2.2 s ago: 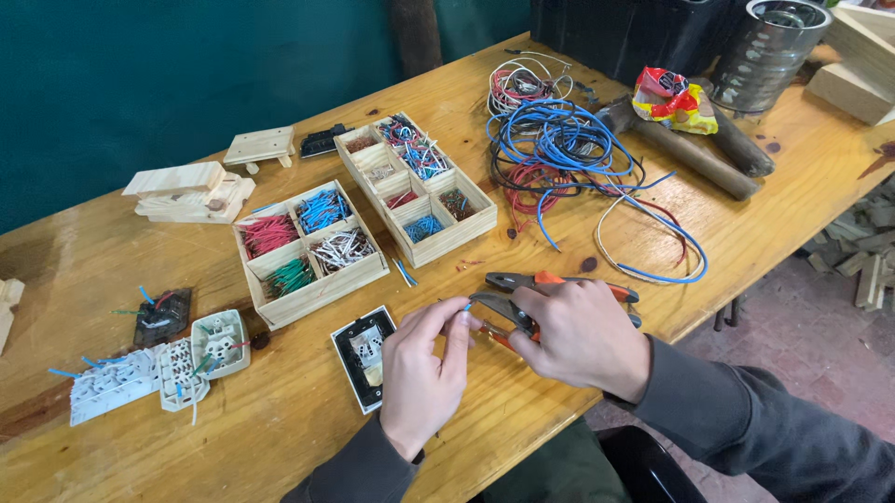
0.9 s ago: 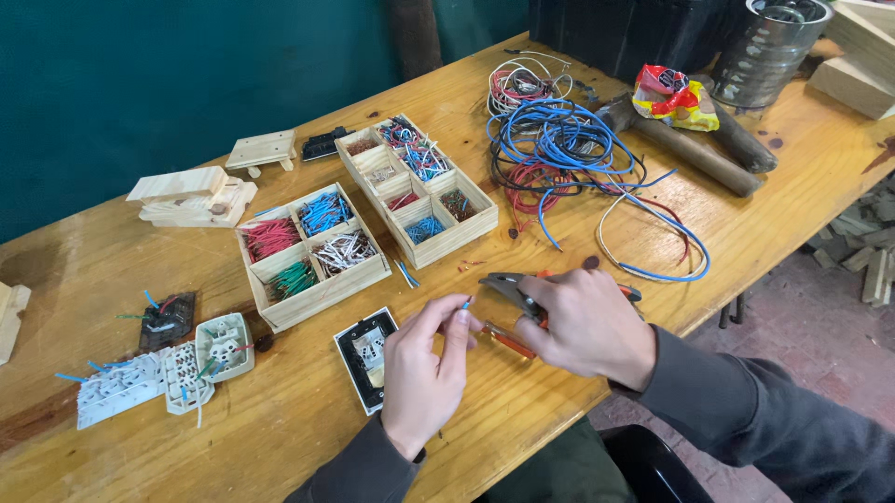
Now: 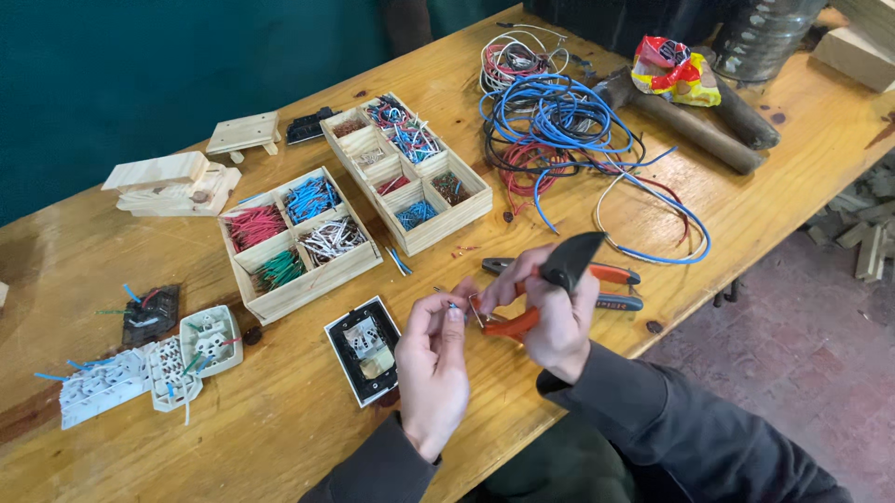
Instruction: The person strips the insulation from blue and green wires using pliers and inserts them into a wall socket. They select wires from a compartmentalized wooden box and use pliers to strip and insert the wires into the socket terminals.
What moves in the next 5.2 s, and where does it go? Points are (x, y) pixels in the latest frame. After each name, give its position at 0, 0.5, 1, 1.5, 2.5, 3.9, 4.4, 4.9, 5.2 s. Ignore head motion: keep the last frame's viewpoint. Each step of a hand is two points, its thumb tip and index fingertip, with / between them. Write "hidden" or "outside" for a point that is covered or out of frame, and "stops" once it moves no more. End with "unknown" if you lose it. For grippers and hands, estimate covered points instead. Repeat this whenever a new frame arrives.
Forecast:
orange-handled diagonal cutters: (531, 310) (510, 287) (489, 295) (489, 295) (489, 295) (489, 295) (489, 295) hidden hidden
orange and gray long-nose pliers: (573, 278) (573, 278) (573, 278) (573, 278) (573, 278) (542, 265) (551, 247) (451, 265) (433, 275)
short blue wire piece: (452, 307) (467, 309) (376, 359) (344, 363) (357, 342) (412, 325) (397, 331) (340, 339) (301, 336)
left hand: (455, 312)/(464, 306) (472, 317)/(473, 309) (395, 347)/(397, 341) (364, 356)/(360, 352) (354, 350)/(361, 345) (416, 328)/(419, 328) (398, 334)/(397, 329) (342, 336)/(341, 333) (313, 329)/(316, 328)
right hand: (529, 283)/(521, 279) (502, 288)/(500, 252) (417, 341)/(402, 307) (363, 346)/(360, 350) (380, 342)/(365, 339) (491, 293)/(491, 276) (528, 282)/(538, 240) (434, 288)/(402, 261) (434, 292)/(390, 273)

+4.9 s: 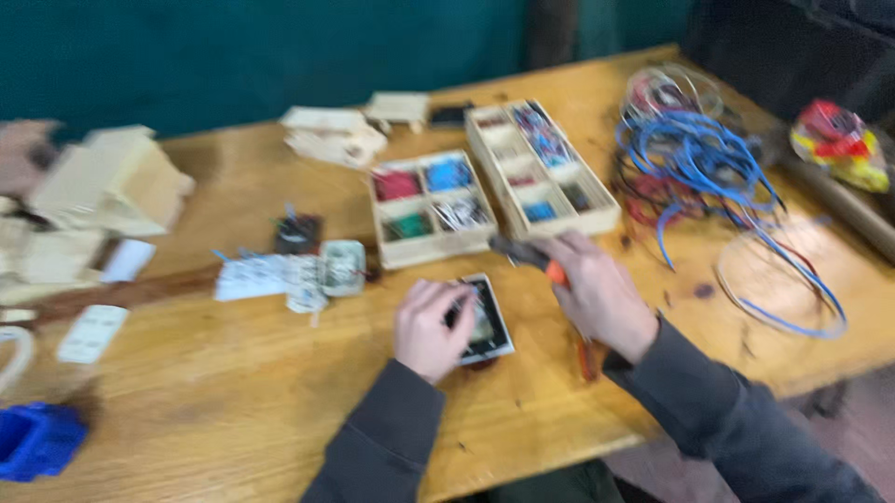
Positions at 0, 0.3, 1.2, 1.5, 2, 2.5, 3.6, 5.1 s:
orange and gray long-nose pliers: (558, 270) (535, 275) (527, 252) (530, 255) (530, 257) (528, 264) (527, 272) (530, 280)
short blue wire piece: (466, 296) (436, 282) (436, 285) (438, 289) (442, 294) (448, 293) (443, 298) (452, 292)
left hand: (468, 294)/(468, 291) (448, 280)/(450, 280) (451, 281)/(450, 284) (451, 283)/(451, 284) (457, 288)/(456, 285) (454, 289)/(455, 288) stops
right hand: (554, 281)/(532, 248) (545, 286)/(513, 257) (525, 261)/(502, 239) (526, 255)/(507, 240) (541, 250)/(507, 243) (533, 250)/(504, 247) (537, 253)/(505, 253) (536, 267)/(507, 261)

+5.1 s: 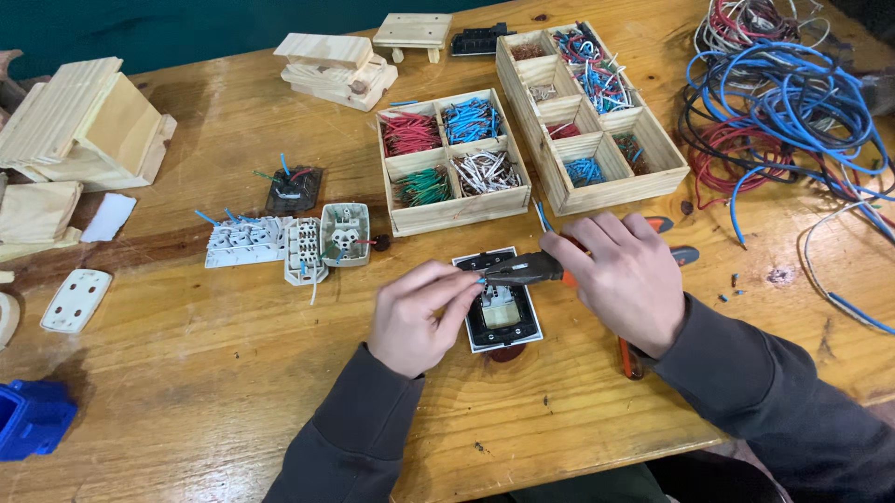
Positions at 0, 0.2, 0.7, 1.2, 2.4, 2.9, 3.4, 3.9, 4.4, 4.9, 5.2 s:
short blue wire piece: (477, 282) (476, 281) (456, 285) (445, 282) (455, 284) (456, 283) (447, 280) (462, 283) stops
left hand: (475, 285)/(487, 279) (470, 280)/(480, 277) (473, 284)/(476, 287) (460, 278)/(465, 277) (470, 283)/(476, 279) (467, 281)/(472, 276) (470, 281)/(471, 279) (472, 282)/(475, 293) stops

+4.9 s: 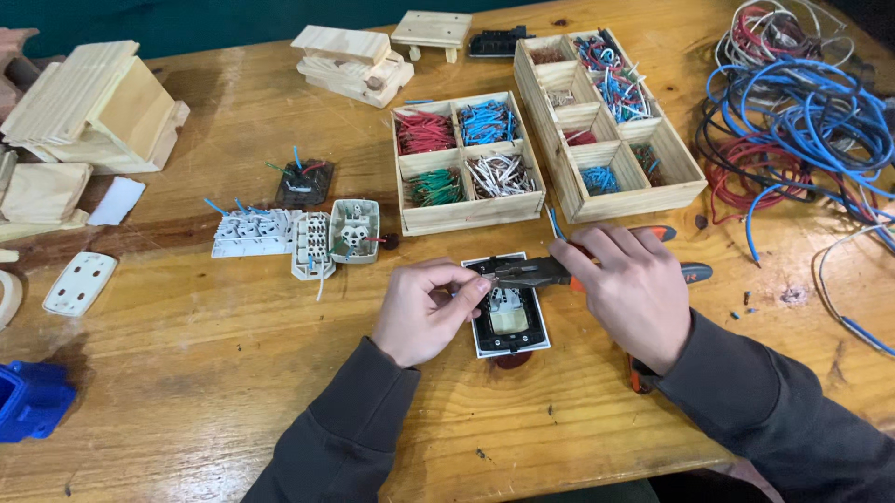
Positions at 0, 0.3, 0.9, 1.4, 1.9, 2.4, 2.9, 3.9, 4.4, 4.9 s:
orange and gray long-nose pliers: (579, 271) (578, 274) (577, 282) (581, 283) (583, 284) (583, 287) (587, 281) (583, 280) (572, 288) (569, 298)
short blue wire piece: (480, 279) (479, 285) (469, 292) (473, 290) (483, 289) (473, 291) (478, 284) (485, 289) (481, 295) (477, 302)
left hand: (486, 283)/(489, 293) (485, 285)/(486, 293) (483, 290)/(485, 290) (483, 287)/(490, 291) (482, 289)/(493, 284) (485, 285)/(485, 297) (485, 283)/(488, 287) (488, 289)/(493, 276) (479, 291)/(482, 292) (474, 302)/(472, 305)
right hand: (596, 258)/(559, 250) (594, 263)/(556, 253) (601, 278)/(560, 259) (604, 277)/(562, 257) (605, 281)/(563, 261) (604, 271)/(566, 260) (595, 262)/(573, 263) (593, 256)/(571, 254) (586, 276)/(562, 267) (586, 280)/(557, 274)

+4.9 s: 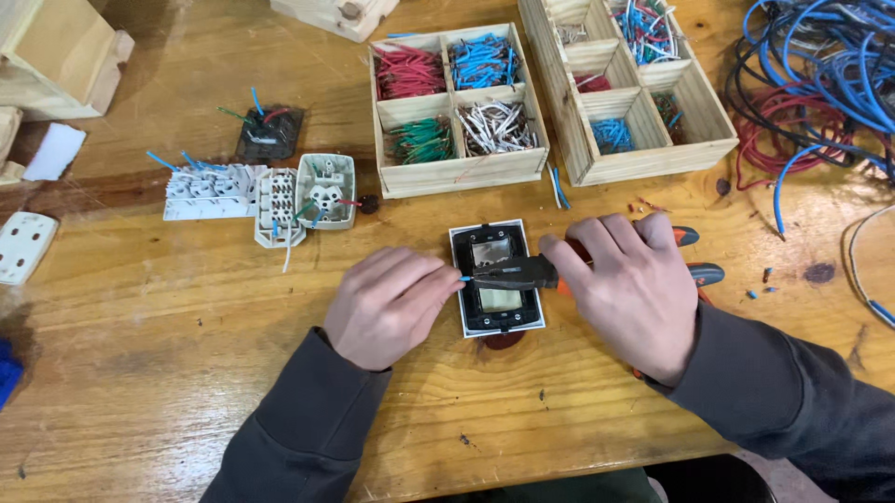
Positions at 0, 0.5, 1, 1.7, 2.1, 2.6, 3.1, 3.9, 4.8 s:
orange and gray long-nose pliers: (568, 274) (573, 275) (579, 272) (577, 270) (576, 274) (577, 270) (574, 273) (592, 255) (585, 268)
left hand: (458, 279)/(456, 282) (458, 280)/(460, 283) (455, 277)/(461, 274) (460, 281)/(467, 291) (464, 286)/(471, 294) (471, 283)/(471, 274) (461, 274)/(472, 274) (451, 281)/(452, 276) (462, 281)/(476, 277)
right hand: (588, 254)/(556, 246) (592, 255)/(557, 249) (591, 254)/(560, 253) (604, 249)/(558, 242) (589, 251)/(554, 248) (587, 246)/(560, 244) (594, 257)/(557, 247) (610, 251)/(570, 238) (615, 265)/(566, 243)

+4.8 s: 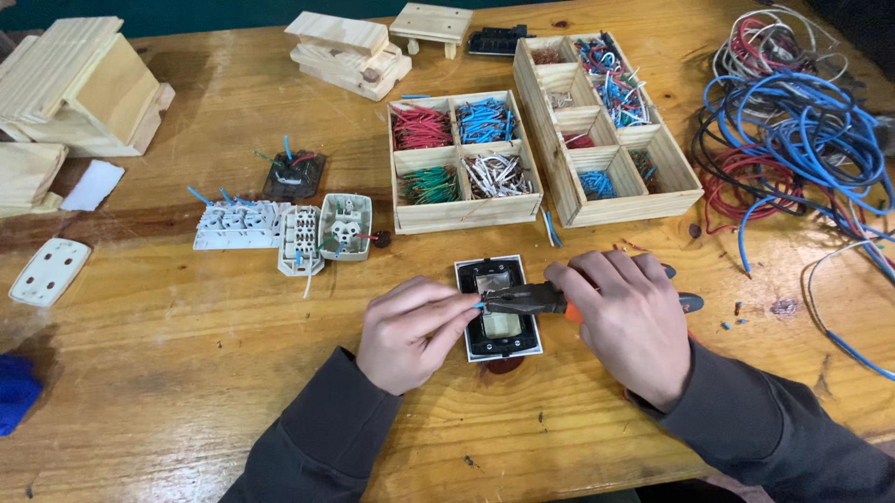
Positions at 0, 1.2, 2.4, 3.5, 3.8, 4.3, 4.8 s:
orange and gray long-nose pliers: (576, 299) (725, 286) (714, 290) stops
short blue wire piece: (475, 305) (507, 301) (505, 309) (530, 278) (533, 313) (507, 360) (511, 360)
black wall socket with white rim: (498, 309) (498, 309) (498, 309) (498, 309) (498, 304) (484, 293) (482, 293)
left hand: (470, 304)/(482, 301) (517, 300)/(512, 297) (500, 310)/(493, 310) (498, 313)/(488, 301) (510, 349)/(499, 282) (492, 328)/(488, 275) (487, 314)/(485, 284)
right hand: (602, 295)/(559, 275) (651, 294)/(660, 250) (522, 305)/(511, 314) (545, 286)/(525, 279) (544, 313)/(542, 312) (524, 356)/(531, 361) (528, 339)/(524, 339)

